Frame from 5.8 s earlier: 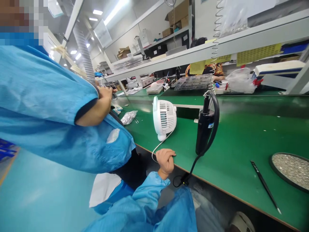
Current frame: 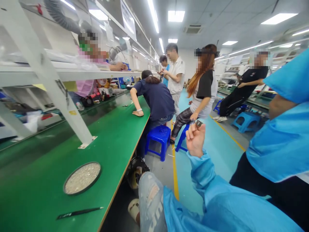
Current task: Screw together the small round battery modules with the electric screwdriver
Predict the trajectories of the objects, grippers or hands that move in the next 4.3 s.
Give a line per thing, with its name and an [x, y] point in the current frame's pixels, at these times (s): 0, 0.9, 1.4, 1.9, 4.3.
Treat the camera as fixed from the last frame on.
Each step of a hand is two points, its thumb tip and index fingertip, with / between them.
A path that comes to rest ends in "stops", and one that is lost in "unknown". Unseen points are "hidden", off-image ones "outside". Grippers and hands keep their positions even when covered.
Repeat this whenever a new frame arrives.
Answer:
small metal battery module: [198, 124] [230, 126] [184, 135] [139, 153] [101, 131]
right hand: [204, 124]/[195, 129] [239, 129]/[223, 127] [181, 140]/[186, 130] [137, 160]/[140, 148] [102, 132]/[100, 129]

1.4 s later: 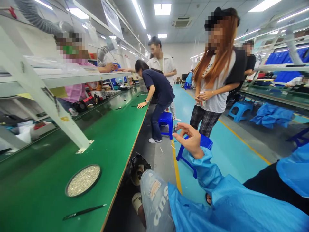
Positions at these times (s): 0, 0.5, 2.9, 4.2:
small metal battery module: [176, 129] [135, 151] [97, 135] hidden
right hand: [173, 134]/[177, 124] [133, 158]/[135, 146] [98, 136]/[95, 133] unknown

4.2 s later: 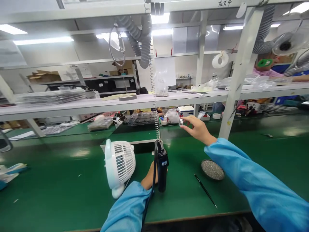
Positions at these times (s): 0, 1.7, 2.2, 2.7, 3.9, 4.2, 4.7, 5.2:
small metal battery module: [182, 121] [168, 121] [165, 120] [164, 120] [164, 122] stops
left hand: [167, 170]/[167, 163] [155, 157]/[155, 158] [152, 155]/[151, 157] stops
right hand: [183, 127]/[181, 119] [168, 123]/[167, 123] [165, 119]/[165, 121] stops

